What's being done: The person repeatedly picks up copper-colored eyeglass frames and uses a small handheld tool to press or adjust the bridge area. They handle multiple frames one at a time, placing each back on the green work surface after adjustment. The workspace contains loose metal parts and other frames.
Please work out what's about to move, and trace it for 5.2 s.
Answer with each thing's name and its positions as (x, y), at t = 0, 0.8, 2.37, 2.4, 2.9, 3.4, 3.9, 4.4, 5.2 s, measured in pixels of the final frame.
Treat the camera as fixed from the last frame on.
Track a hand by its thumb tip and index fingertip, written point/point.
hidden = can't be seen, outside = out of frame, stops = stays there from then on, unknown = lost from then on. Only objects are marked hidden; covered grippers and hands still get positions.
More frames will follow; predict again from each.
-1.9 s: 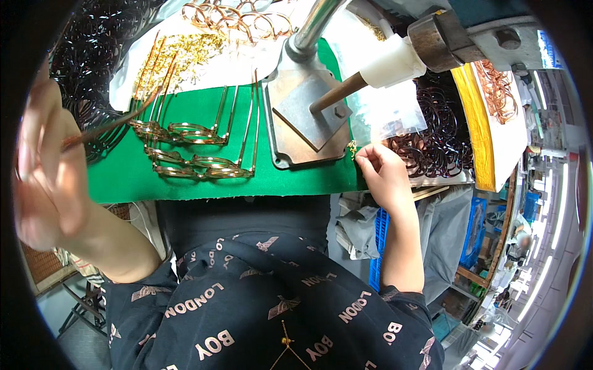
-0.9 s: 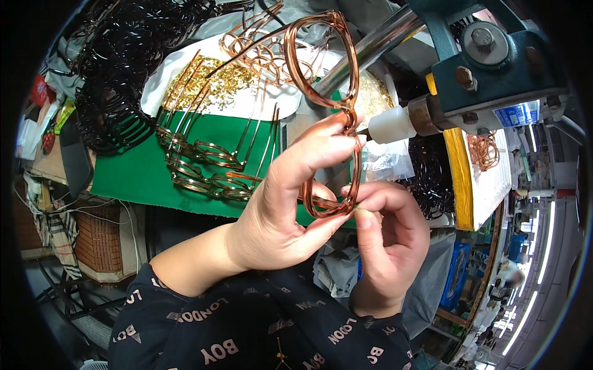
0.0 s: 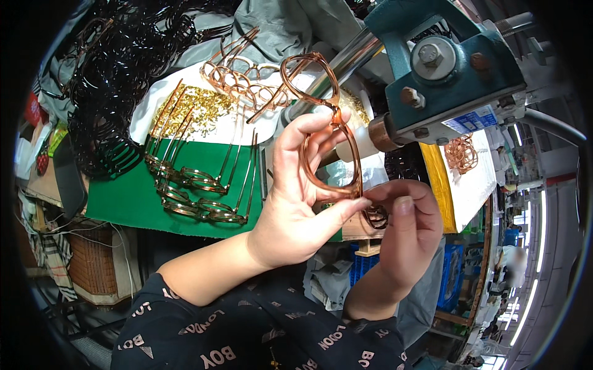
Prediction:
copper eyeglass frame: (336, 115) (352, 91) (316, 255) (316, 255) (316, 258) (327, 275) (330, 264) (346, 233) (372, 193)
left hand: (361, 206)/(323, 108) (379, 168)/(340, 86) (328, 265)/(327, 241) (328, 266)/(327, 243) (332, 270)/(333, 256) (345, 285)/(343, 274) (351, 275)/(345, 270) (365, 232)/(366, 233) (395, 178)/(396, 204)

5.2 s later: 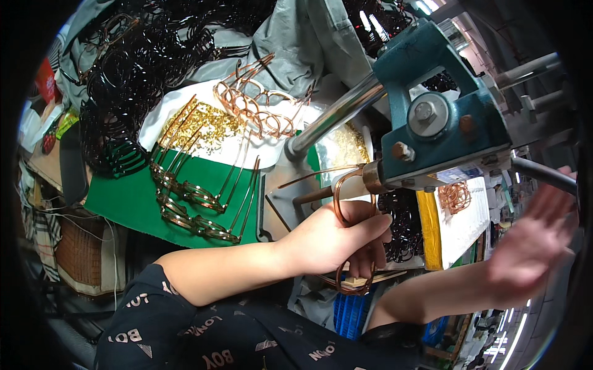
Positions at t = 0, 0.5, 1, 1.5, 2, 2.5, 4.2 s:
copper eyeglass frame: (363, 229) (356, 224) (286, 270) (229, 247) hidden hidden hidden
stack of copper eyeglass frames: (192, 205) (192, 205) (192, 205) (192, 205) (184, 208) (453, 282) hidden
metal press lever: (546, 173) (521, 203) (527, 191) (531, 182) (535, 174) stops
left hand: (386, 218)/(385, 241) (381, 210)/(384, 235) (284, 291)/(259, 289) (217, 258)/(204, 244) (136, 155)/(137, 147) (186, 158)/(189, 155) unknown
right hand: (550, 250)/(560, 208) (551, 293)/(551, 268) (400, 241)/(406, 215) (272, 261)/(285, 213) (206, 241)/(196, 199) (461, 321)/(468, 283) (326, 240)/(329, 238)

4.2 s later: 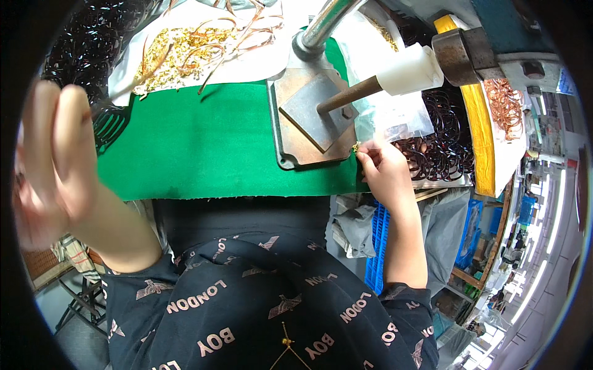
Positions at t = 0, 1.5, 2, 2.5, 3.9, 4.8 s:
copper eyeglass frame: hidden (346, 48) (391, 4) (372, 2) (332, 204) (340, 228)
right hand: (361, 155)/(364, 152) (392, 176)/(400, 161) unknown

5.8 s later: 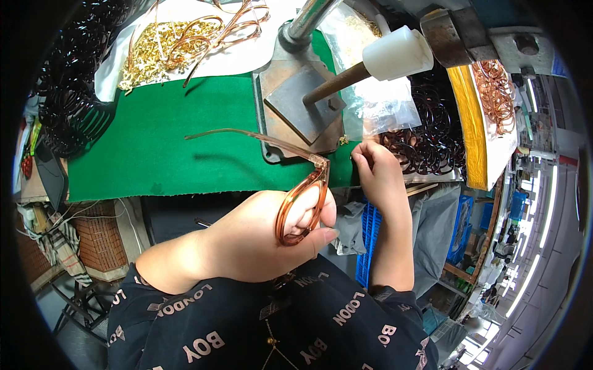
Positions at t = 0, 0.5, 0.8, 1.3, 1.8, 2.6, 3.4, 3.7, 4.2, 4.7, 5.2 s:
copper eyeglass frame: (301, 227) (305, 227) (311, 224) (318, 208) (319, 211) (313, 225) (190, 216) (228, 216) (286, 237) (291, 230) (320, 213)
tiny gold metal fitting: hidden (350, 163) (347, 163) (336, 164) (331, 164) hidden hidden hidden hidden hidden hidden
left hand: (331, 241)/(323, 227) (333, 242)/(326, 233) (336, 241)/(330, 230) (335, 220)/(332, 195) (346, 226)/(346, 206) (343, 241)/(333, 227) (218, 210)/(213, 186) (263, 232)/(258, 215) (305, 256)/(309, 240) (312, 252)/(312, 238) (341, 223)/(342, 205)
right hand: (357, 156)/(359, 154) (357, 163)/(360, 161) (355, 163)/(360, 161) (340, 169)/(344, 163) (339, 176)/(345, 169) (352, 162)/(346, 138) (274, 185)/(276, 181) (347, 162)/(350, 160) (354, 151)/(354, 152) (346, 157)/(347, 157) (349, 175)/(351, 166)

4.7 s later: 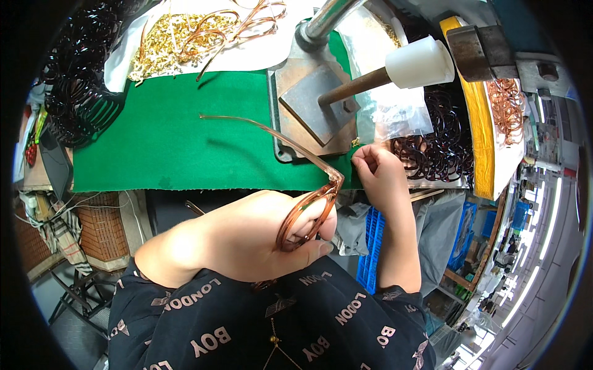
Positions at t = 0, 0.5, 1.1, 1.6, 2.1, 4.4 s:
copper eyeglass frame: (302, 231) (331, 214) (337, 229) (341, 240) (340, 244) (374, 149)
left hand: (322, 253)/(323, 239) (352, 226)/(353, 208) (367, 239)/(367, 226) (367, 262)/(362, 246) (370, 264)/(360, 255) (403, 180)/(357, 190)
right hand: (357, 159)/(358, 159) (364, 179)/(367, 170) (364, 181)/(368, 176) (364, 181)/(361, 160) (361, 191)/(350, 163) unknown

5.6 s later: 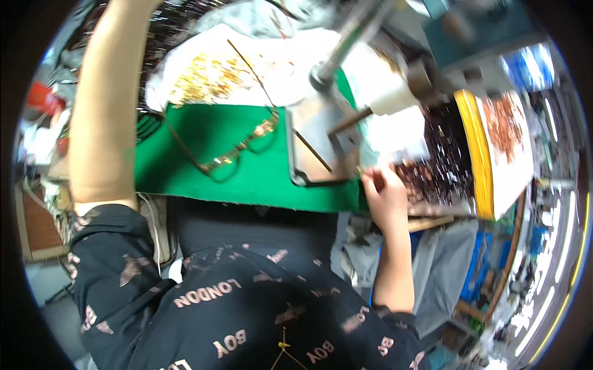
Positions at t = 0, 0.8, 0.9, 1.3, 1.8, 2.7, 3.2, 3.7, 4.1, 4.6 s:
copper eyeglass frame: hidden (318, 297) (321, 291) (312, 282) (272, 75) (343, 74) (373, 38) (373, 39) (312, 131) (207, 125)
right hand: (366, 178)/(367, 175) (371, 182)/(372, 183) (368, 178)/(370, 178) (368, 179)/(370, 180) (376, 183)/(377, 183) (373, 183)/(384, 168) unknown

